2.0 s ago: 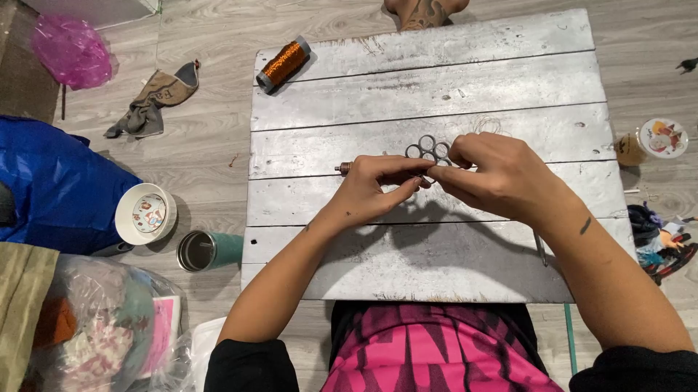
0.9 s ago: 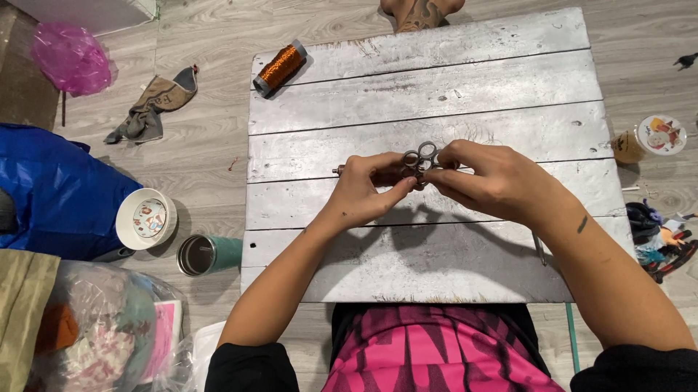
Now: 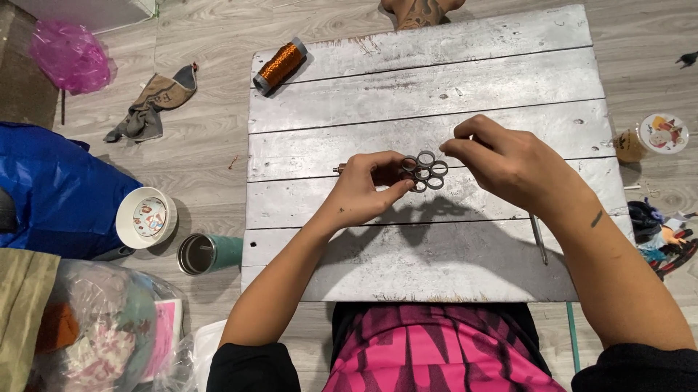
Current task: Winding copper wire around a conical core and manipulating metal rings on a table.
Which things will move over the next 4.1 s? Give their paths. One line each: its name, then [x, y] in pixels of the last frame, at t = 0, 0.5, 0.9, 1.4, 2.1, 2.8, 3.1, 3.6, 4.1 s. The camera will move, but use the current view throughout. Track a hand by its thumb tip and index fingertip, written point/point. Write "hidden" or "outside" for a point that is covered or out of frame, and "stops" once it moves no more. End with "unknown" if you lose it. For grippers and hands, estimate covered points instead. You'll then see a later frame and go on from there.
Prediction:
flower-shaped cluster of gray metal rings: [423, 171] [418, 171] [407, 162] [414, 168] [388, 131] [375, 120] [317, 99] [388, 137] [392, 133]
thin strand of copper wire: [438, 158] [434, 151] [431, 146] [428, 140] [393, 172] hidden hidden hidden hidden
left hand: [405, 184]/[413, 170] [412, 185]/[418, 168] [405, 178]/[408, 159] [411, 183]/[414, 167] [390, 147]/[384, 138] [381, 137]/[377, 124] [327, 111]/[320, 97] [379, 140]/[386, 115] [410, 151]/[436, 134]
right hand: [462, 138]/[450, 143] [439, 155]/[423, 148] [442, 143]/[425, 135] [449, 129]/[430, 118] [428, 191]/[398, 171] [414, 189]/[420, 189] [460, 139]/[448, 138] [447, 133]/[445, 131] [448, 144]/[436, 149]

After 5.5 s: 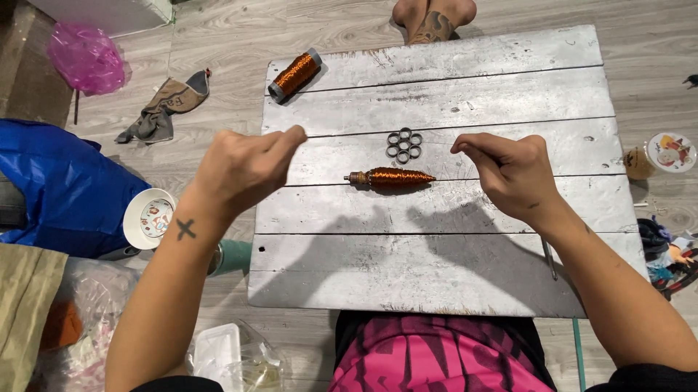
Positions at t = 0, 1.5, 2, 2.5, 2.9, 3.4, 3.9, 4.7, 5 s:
flower-shaped cluster of gray metal rings: [404, 145] [401, 114] [430, 164] [430, 166] [431, 165] [433, 169] [431, 174] [426, 182] [429, 181]
thin strand of copper wire: [436, 148] hidden hidden hidden hidden hidden hidden [457, 155] [460, 154]
left hand: [276, 133]/[297, 133] [404, 124]/[389, 83] [410, 173]/[432, 161] [427, 196]/[432, 166] [431, 182]/[436, 162] [431, 187]/[435, 173] [423, 178]/[434, 166] [416, 204]/[430, 179] [420, 199]/[431, 178]
right hand: [468, 141]/[451, 145] [481, 142]/[463, 131] [479, 137]/[463, 133] [483, 133]/[467, 127] [487, 128]/[473, 117] [458, 164]/[423, 149] [466, 149]/[451, 152] [475, 143]/[468, 147] [478, 146]/[477, 145]

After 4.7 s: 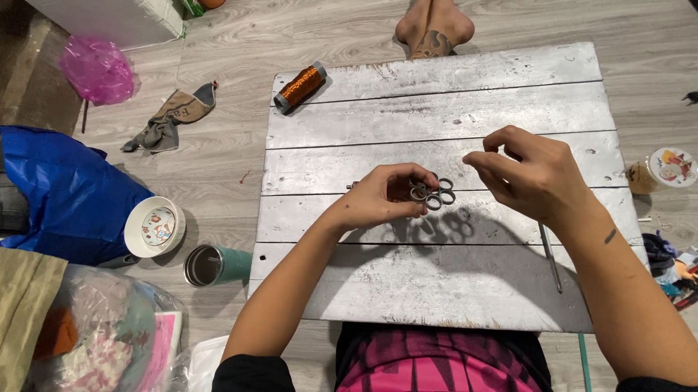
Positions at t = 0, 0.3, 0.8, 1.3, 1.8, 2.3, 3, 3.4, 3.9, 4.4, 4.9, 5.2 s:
flower-shaped cluster of gray metal rings: [433, 193] [435, 192] [437, 190] [437, 191] [435, 191] [429, 175] [430, 184] [431, 190] [430, 192] [428, 184] [433, 189] [433, 189]
left hand: [421, 215]/[435, 191] [425, 210]/[436, 190] [427, 217]/[439, 186] [428, 216]/[439, 188] [427, 210]/[439, 187] [429, 189]/[430, 173] [429, 191]/[434, 165] [428, 195]/[440, 173] [423, 191]/[436, 176] [416, 180]/[427, 169] [422, 182]/[433, 171] [423, 183]/[434, 170]
right hand: [480, 156]/[473, 159] [483, 159]/[482, 158] [484, 158]/[479, 155] [484, 160]/[475, 156] [481, 158]/[476, 155] [468, 159]/[456, 163] [480, 153]/[461, 142] [483, 148]/[469, 143] [478, 157]/[463, 150] [459, 164]/[451, 160] [455, 167]/[448, 162] [457, 163]/[448, 155]

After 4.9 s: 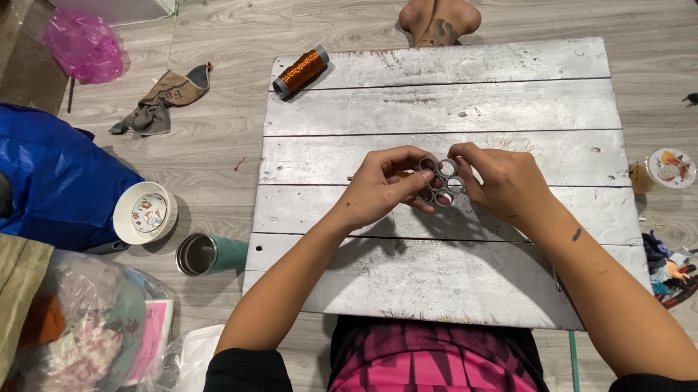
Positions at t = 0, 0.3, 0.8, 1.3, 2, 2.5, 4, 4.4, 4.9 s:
flower-shaped cluster of gray metal rings: [440, 181] [441, 181] [433, 180] [422, 182] [424, 193] [434, 185] [437, 185] [432, 171] [417, 154]
left hand: [429, 174]/[440, 163] [430, 174]/[442, 162] [424, 172]/[439, 160] [425, 166]/[435, 170] [429, 169]/[435, 174] [431, 182]/[442, 161] [431, 179]/[434, 167] [424, 166]/[424, 159] [406, 149]/[406, 144]
right hand: [461, 160]/[454, 154] [463, 155]/[455, 147] [471, 160]/[452, 162] [470, 167]/[455, 177] [450, 162]/[445, 165] [452, 166]/[451, 164] [438, 177]/[439, 172] [438, 172]/[435, 181] [429, 188]/[418, 186]

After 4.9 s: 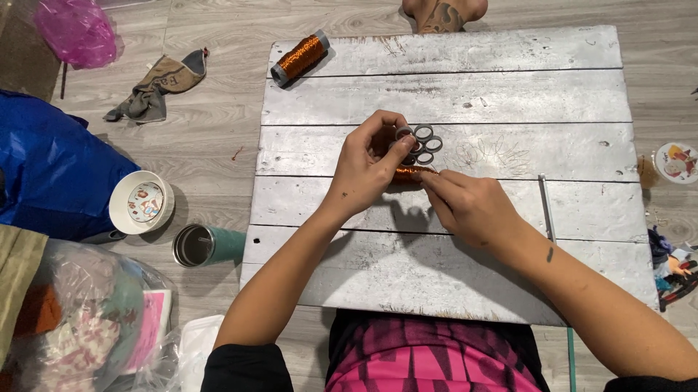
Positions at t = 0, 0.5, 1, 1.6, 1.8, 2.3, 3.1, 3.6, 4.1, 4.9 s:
flower-shaped cluster of gray metal rings: [419, 145] [427, 164] [443, 187] [424, 149] [423, 152] [434, 178] [428, 162] [428, 172] [427, 181] [431, 168]
left hand: [407, 139]/[408, 134] [425, 162]/[428, 155] [432, 184]/[441, 176] [413, 145]/[414, 136] [415, 148]/[415, 141] [426, 177]/[430, 170] [418, 155]/[419, 146] [425, 173]/[426, 168] [426, 180]/[426, 172] [423, 171]/[425, 164]
right hand: [431, 180]/[419, 178] [461, 160]/[441, 160] [473, 146]/[451, 147] [432, 187]/[423, 186] [442, 183]/[430, 182] [471, 159]/[449, 159] [432, 200]/[428, 199] [465, 177]/[460, 175] [473, 152]/[462, 147] [455, 215]/[443, 211]

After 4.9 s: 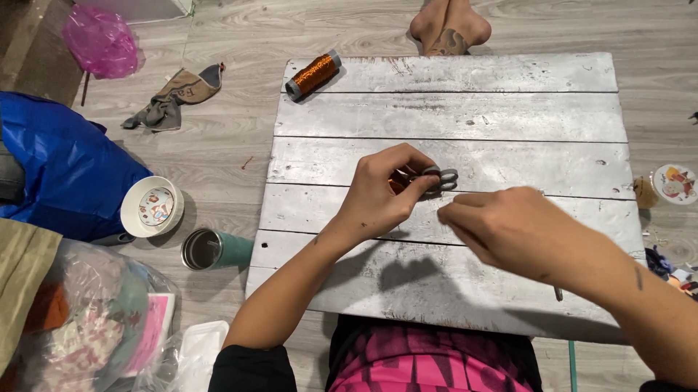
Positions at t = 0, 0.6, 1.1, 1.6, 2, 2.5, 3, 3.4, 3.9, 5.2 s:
flower-shaped cluster of gray metal rings: [440, 180] [438, 196] [439, 200] [432, 193] [429, 170] [435, 180] [423, 163] [437, 182] [431, 178] [434, 186]
thin strand of copper wire: hidden [446, 172] [458, 162] [451, 160] [445, 158] [438, 156] [417, 196] [444, 154] hidden hidden
left hand: [432, 182]/[434, 175] [434, 195]/[435, 187] [434, 200]/[438, 192] [430, 189]/[431, 179] [423, 168]/[422, 160] [428, 182]/[426, 177] [416, 167]/[413, 159] [430, 185]/[429, 180] [422, 178]/[423, 172] [424, 175]/[426, 164]
right hand: [460, 226]/[449, 221] [469, 166]/[460, 164] [485, 135]/[471, 132] [454, 178]/[434, 170] [467, 227]/[445, 225] [464, 145]/[449, 143] [432, 218]/[432, 213] [476, 138]/[460, 139] [453, 212]/[440, 207] [453, 185]/[439, 178]

